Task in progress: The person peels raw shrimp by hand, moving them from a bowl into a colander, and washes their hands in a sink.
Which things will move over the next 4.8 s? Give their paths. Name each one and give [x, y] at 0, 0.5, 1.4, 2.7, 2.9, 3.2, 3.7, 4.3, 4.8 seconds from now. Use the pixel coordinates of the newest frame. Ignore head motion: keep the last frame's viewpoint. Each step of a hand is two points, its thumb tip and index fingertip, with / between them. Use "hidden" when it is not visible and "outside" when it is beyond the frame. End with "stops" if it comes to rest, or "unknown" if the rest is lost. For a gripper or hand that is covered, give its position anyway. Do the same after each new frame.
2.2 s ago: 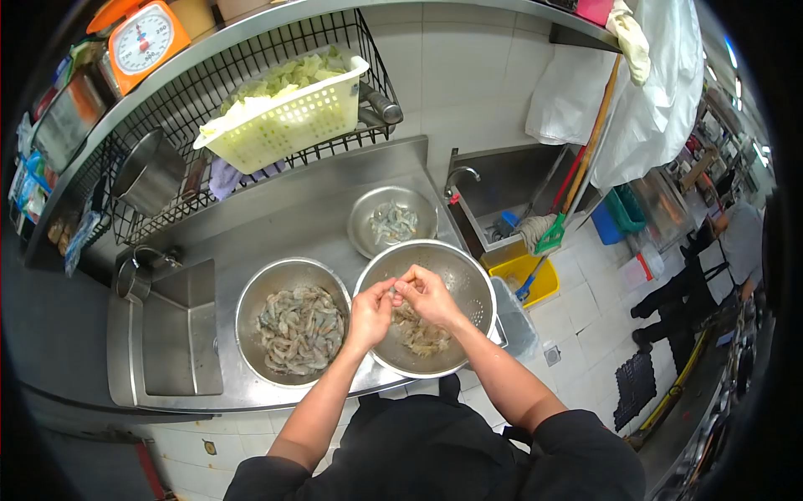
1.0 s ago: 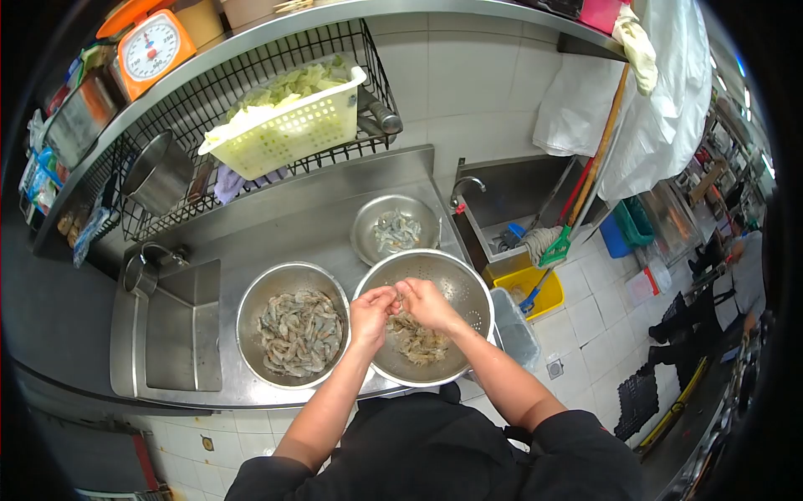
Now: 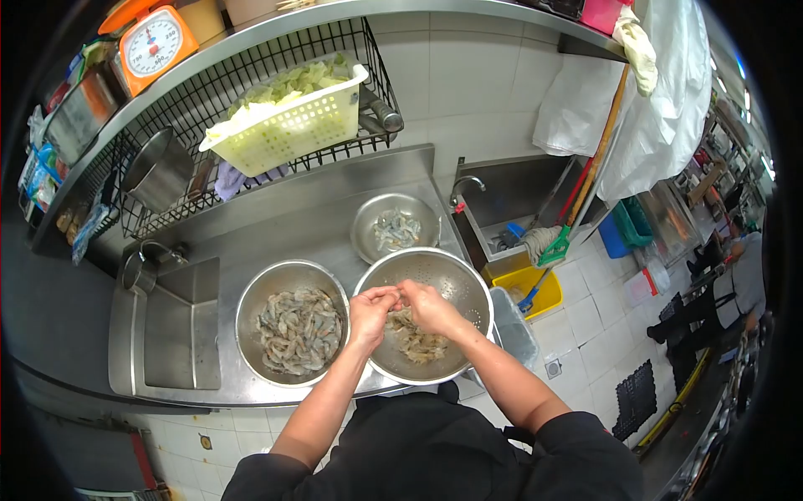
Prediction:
raw grey shrimp: hidden hidden hidden [342, 309] [367, 306] [399, 300] [397, 294] [405, 302] [422, 309]
left hand: [395, 289]/[396, 285] [394, 297]/[395, 295] [397, 296]/[393, 297] [335, 294]/[341, 290] [358, 289]/[357, 295] [399, 278]/[393, 290] [390, 284]/[395, 279] [398, 302]/[402, 289] [417, 306]/[416, 300]
right hand: [410, 296]/[400, 290] [404, 305]/[408, 302] [402, 307]/[401, 302] [349, 315]/[350, 303] [373, 310]/[374, 301] [400, 310]/[406, 305] [400, 302]/[400, 297] [415, 295]/[416, 301] [424, 296]/[423, 304]

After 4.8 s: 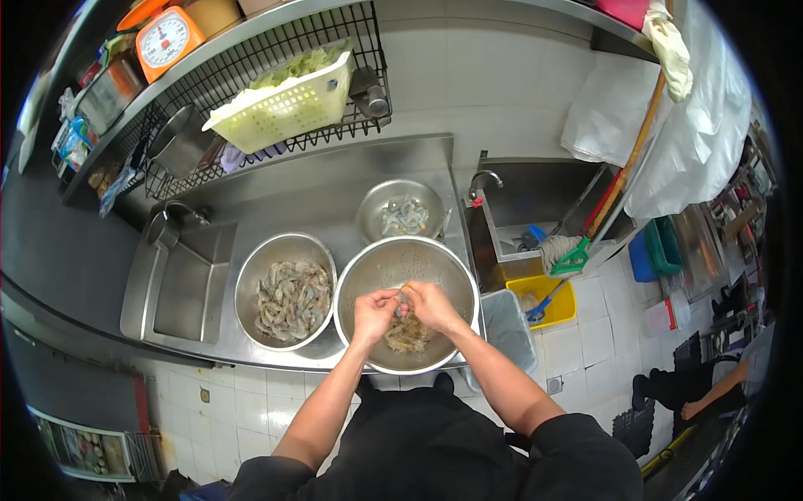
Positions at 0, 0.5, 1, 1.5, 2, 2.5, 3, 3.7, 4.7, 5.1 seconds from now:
raw grey shrimp: [401, 298] [391, 305] [368, 301] hidden hidden hidden hidden hidden hidden hidden
raw grey shrimp: hidden hidden hidden hidden hidden hidden [320, 283] [380, 287] stops
left hand: [397, 294]/[399, 288] [392, 294]/[394, 291] [373, 286]/[374, 285] [324, 266]/[324, 267] [301, 290]/[308, 284] [297, 304]/[297, 298] [316, 281]/[320, 266] [390, 264]/[390, 273] [378, 280]/[386, 272] [383, 281]/[386, 276]
right hand: [405, 286]/[403, 293] [399, 300]/[402, 298] [414, 309]/[417, 298] [381, 236]/[380, 236] [344, 289]/[346, 287] [340, 309]/[345, 308] [328, 292]/[332, 268] [385, 292]/[391, 290] [395, 289]/[400, 293] [392, 287]/[391, 285]

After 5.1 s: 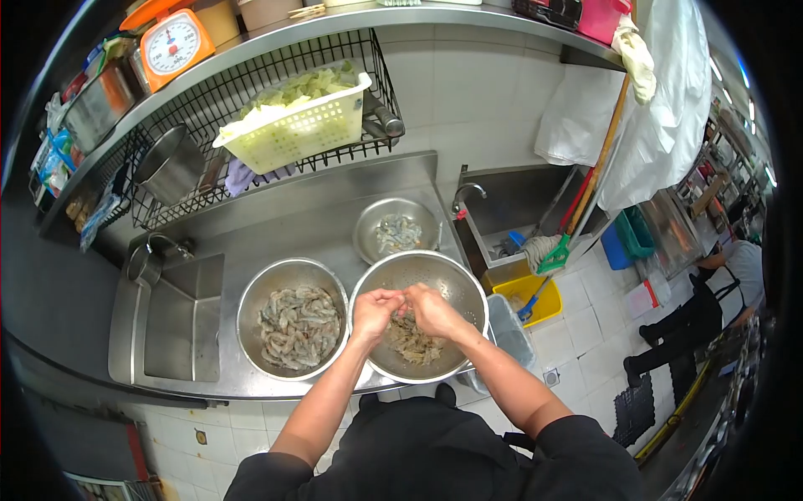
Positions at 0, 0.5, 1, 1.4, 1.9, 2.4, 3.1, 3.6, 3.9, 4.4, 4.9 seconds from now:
raw grey shrimp: [401, 304] [392, 311] [378, 317] hidden hidden hidden hidden hidden hidden hidden hidden
raw grey shrimp: hidden hidden hidden hidden hidden [340, 326] [368, 309] [392, 295] [406, 302] [402, 290] [393, 287]
left hand: [400, 295]/[401, 290] [392, 302]/[392, 299] [378, 303]/[377, 300] [366, 308]/[366, 310] [326, 344]/[331, 330] [336, 326]/[339, 313] [371, 279]/[374, 282] [386, 264]/[392, 279] [405, 268]/[411, 284] [393, 273]/[404, 271] [389, 275]/[390, 269]
right hand: [410, 299]/[407, 297] [395, 308]/[402, 304] [419, 317]/[416, 308] [384, 315]/[380, 308] [362, 307]/[360, 307] [351, 322]/[349, 320] [379, 307]/[388, 302] [413, 291]/[416, 289] [413, 300]/[416, 294] [415, 301]/[422, 294] [408, 310]/[410, 306]

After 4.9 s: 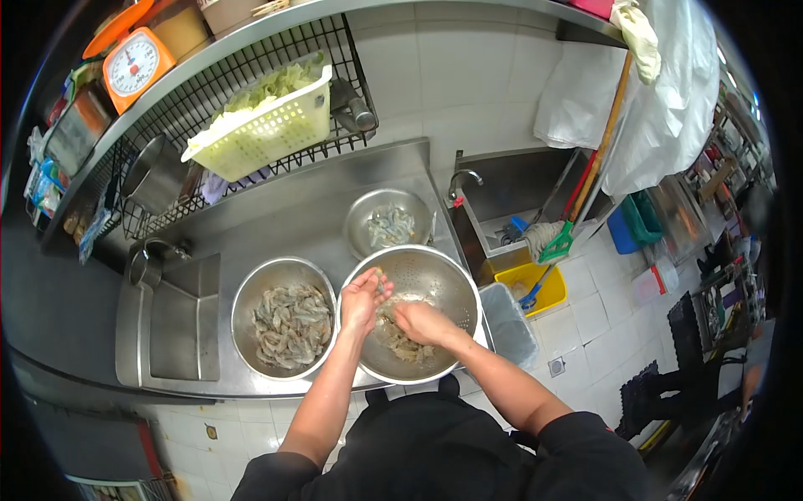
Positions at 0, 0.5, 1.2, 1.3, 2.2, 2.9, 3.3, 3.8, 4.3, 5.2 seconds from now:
raw grey shrimp: [380, 286] [389, 296] [379, 305] [369, 306] hidden hidden hidden hidden hidden hidden
raw grey shrimp: hidden hidden hidden hidden hidden [346, 294] [379, 303] [383, 286] [367, 310] [370, 308]
left hand: [375, 274]/[377, 266] [384, 289]/[387, 282] [376, 297]/[375, 294] [371, 295]/[371, 291] [273, 303]/[268, 294] [338, 286]/[344, 285] [376, 274]/[380, 286] [374, 278]/[381, 273] [364, 300]/[366, 295] [365, 311]/[369, 297]
right hand: [396, 310]/[398, 305] [394, 289]/[392, 289] [387, 297]/[396, 297] [400, 301]/[404, 294] [348, 300]/[346, 300] [348, 301]/[354, 295] [382, 313]/[387, 307] [386, 295]/[383, 289] [396, 246]/[397, 245] [478, 239]/[477, 239]

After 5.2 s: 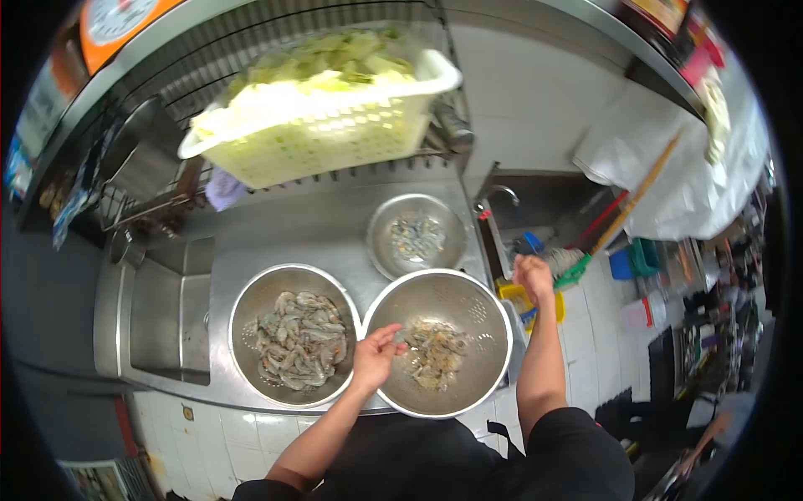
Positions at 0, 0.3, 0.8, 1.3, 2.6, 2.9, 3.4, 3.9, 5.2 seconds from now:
raw grey shrimp: [399, 338] [423, 336] [444, 344] [428, 345] [420, 348] [427, 338] [420, 344] hidden hidden
left hand: [394, 341]/[399, 325] [417, 339]/[424, 323] [440, 339]/[446, 328] [424, 330]/[425, 327] [416, 333]/[419, 331] [420, 332]/[417, 325] [408, 324]/[400, 314] [369, 334]/[379, 321] [426, 323]/[422, 322]
right hand: [510, 267]/[509, 266] [523, 306]/[521, 292] [456, 335]/[450, 332] [441, 337]/[435, 333] [429, 342]/[431, 333] [433, 332]/[432, 323] [433, 341]/[428, 334] [420, 297]/[416, 292] [424, 346]/[429, 341]

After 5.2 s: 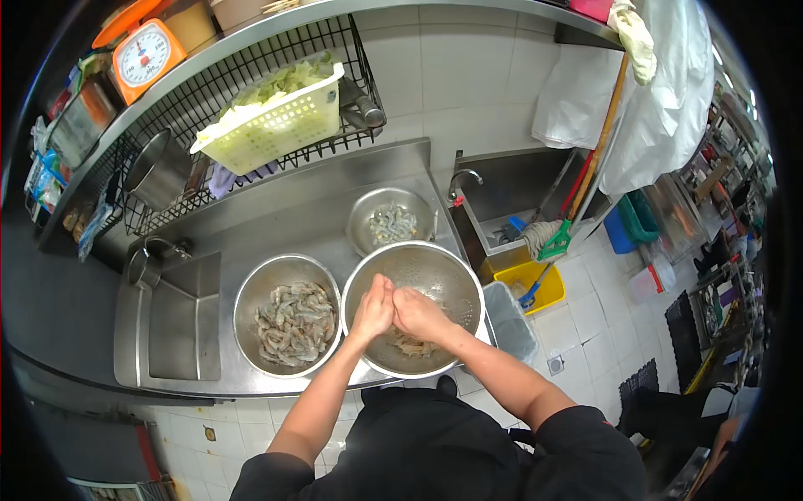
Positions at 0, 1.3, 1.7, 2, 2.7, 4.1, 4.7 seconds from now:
left hand: [388, 279]/[387, 281] [385, 294]/[391, 283] [378, 288]/[379, 284] [379, 294]/[379, 290] [333, 284]/[336, 289] [375, 270]/[382, 277] [377, 273]/[384, 265]
right hand: [393, 304]/[397, 300] [394, 286]/[393, 284] [383, 297]/[381, 292] [384, 294]/[391, 292] [361, 262]/[363, 271] [400, 305]/[403, 301] [387, 292]/[385, 289]

